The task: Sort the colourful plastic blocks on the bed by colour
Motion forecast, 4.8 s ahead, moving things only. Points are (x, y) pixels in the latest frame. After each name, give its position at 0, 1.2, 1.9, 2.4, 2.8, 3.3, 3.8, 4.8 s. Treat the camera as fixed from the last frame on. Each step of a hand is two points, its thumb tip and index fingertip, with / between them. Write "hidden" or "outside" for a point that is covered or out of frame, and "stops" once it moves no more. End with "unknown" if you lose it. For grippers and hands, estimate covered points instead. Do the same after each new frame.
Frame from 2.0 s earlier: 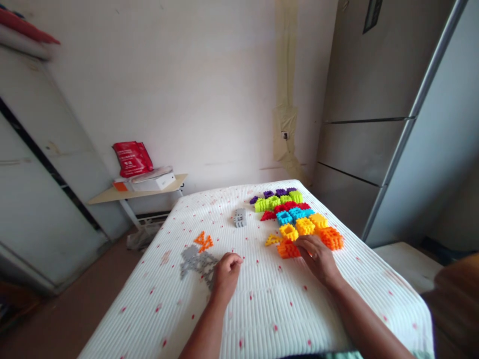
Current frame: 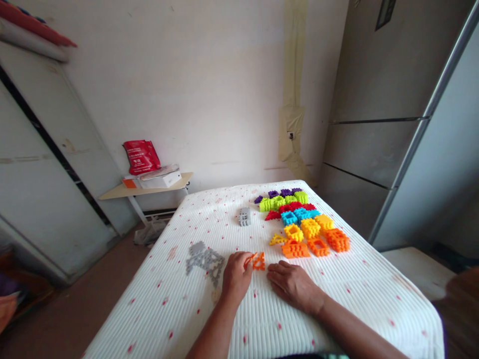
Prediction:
orange triangle block: (258, 263) (253, 267) (296, 245) stops
orange triangle block: (251, 259) (240, 255) (240, 255) (241, 254) (258, 263) (264, 272) (270, 269) (254, 267)
left hand: (247, 263)/(253, 255) (234, 262)/(238, 246) (234, 259)/(238, 246) (236, 258)/(240, 244) (253, 270)/(258, 251) (259, 277)/(264, 256) (263, 277)/(269, 280) (241, 276)/(254, 254)
right hand: (273, 281)/(272, 285) (263, 268)/(262, 272) (299, 241)/(295, 242) (303, 241)/(297, 239) (298, 269)/(290, 268) (277, 277)/(269, 274) (272, 273)/(268, 267) (259, 275)/(258, 273)

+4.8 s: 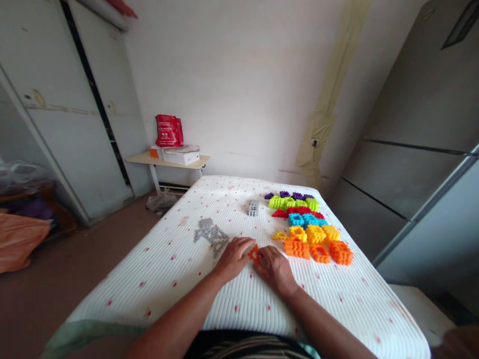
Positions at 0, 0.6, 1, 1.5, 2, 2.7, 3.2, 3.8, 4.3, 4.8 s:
orange triangle block: (254, 253) (255, 252) (253, 254) (296, 237) (297, 243) stops
grey square block: (206, 223) (206, 223) (206, 223) (206, 223) (206, 223) (205, 223) (207, 221) (244, 228) (243, 224) (255, 198)
left hand: (241, 257)/(257, 242) (243, 250)/(253, 241) (241, 245)/(251, 238) (239, 243)/(249, 237) (239, 244)/(249, 239) (198, 224)/(202, 216) (204, 225)/(206, 215) (232, 224)/(235, 212) (195, 218)/(196, 216) (195, 219)/(197, 217)
right hand: (258, 261)/(257, 259) (263, 252)/(259, 252) (262, 255)/(257, 259) (305, 237)/(300, 238) (305, 240)/(301, 245) (243, 234)/(236, 225) (240, 234)/(234, 232) (252, 225)/(250, 222) (242, 228)/(245, 223) (256, 196)/(262, 195)

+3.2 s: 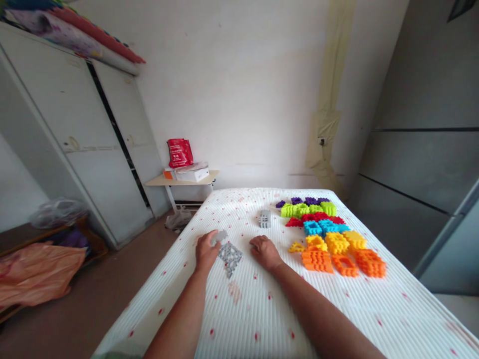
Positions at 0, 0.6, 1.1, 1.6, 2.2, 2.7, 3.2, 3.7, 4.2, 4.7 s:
grey square block: (220, 237) (258, 242) (257, 238) (266, 208) (263, 214) stops
grey triangle block: (231, 251) (231, 251) (231, 251) (231, 251) (231, 251) (231, 251) (234, 249) (241, 242) (241, 241) (253, 240)
left hand: (217, 242)/(219, 232) (245, 239)/(246, 226) (208, 235)/(209, 233) stops
right hand: (254, 249)/(249, 247) (266, 238)/(263, 234) (256, 242)/(259, 236) (266, 206)/(272, 204) (261, 210)/(267, 206) (242, 248)/(239, 247) (243, 252)/(238, 251) (253, 242)/(248, 241) (245, 248)/(243, 244) (256, 243)/(253, 238)

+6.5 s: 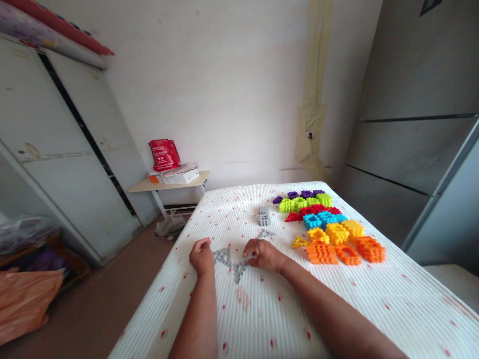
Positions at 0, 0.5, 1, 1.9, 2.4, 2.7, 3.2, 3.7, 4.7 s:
grey triangle block: (239, 269) (245, 263) (251, 251) (255, 246) (265, 233) stops
right hand: (251, 263)/(243, 260) (247, 265)/(233, 248) (251, 252)/(249, 242) (264, 247)/(259, 248) (273, 232)/(268, 233) (273, 232)/(268, 234) (273, 236)/(267, 231) (271, 237)/(267, 234) (271, 237)/(267, 236)

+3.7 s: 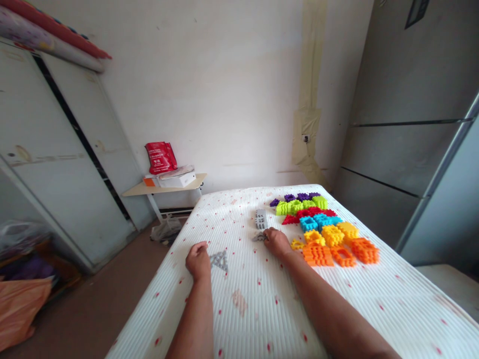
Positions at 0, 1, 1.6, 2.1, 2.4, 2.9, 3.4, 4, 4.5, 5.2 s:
grey triangle block: (222, 261) (222, 261) (222, 261) (222, 259) (236, 260) (244, 261) (240, 263) (259, 234) stops
right hand: (268, 240)/(264, 237) (268, 239)/(264, 239) (265, 239)/(262, 236) (224, 284)/(224, 276) (236, 270)/(237, 268) (252, 263)/(245, 256) (248, 265)/(242, 259) (268, 235)/(264, 236) stops

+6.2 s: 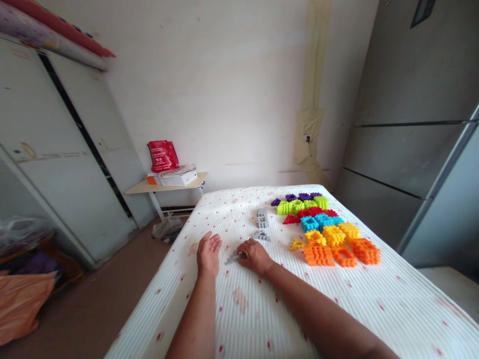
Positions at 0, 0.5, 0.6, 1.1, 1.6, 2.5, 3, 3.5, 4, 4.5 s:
grey triangle block: (235, 257) (250, 235) (257, 232) (260, 234) stops
left hand: (209, 237)/(211, 232) (211, 237)/(213, 234) (211, 237)/(213, 234) (211, 238)/(213, 234) (211, 237)/(213, 234) (212, 237)/(214, 235) (215, 237)/(216, 234) (245, 251)/(238, 232) (254, 225)/(247, 215) (255, 210)/(251, 205)
right hand: (240, 261)/(237, 255) (255, 241)/(252, 240) (264, 235)/(261, 236) (269, 235)/(267, 236) (269, 236)/(266, 236) (236, 270)/(239, 268) (237, 278)/(237, 273) (375, 223)/(372, 221) (368, 212)/(363, 213) (355, 201)/(350, 204)

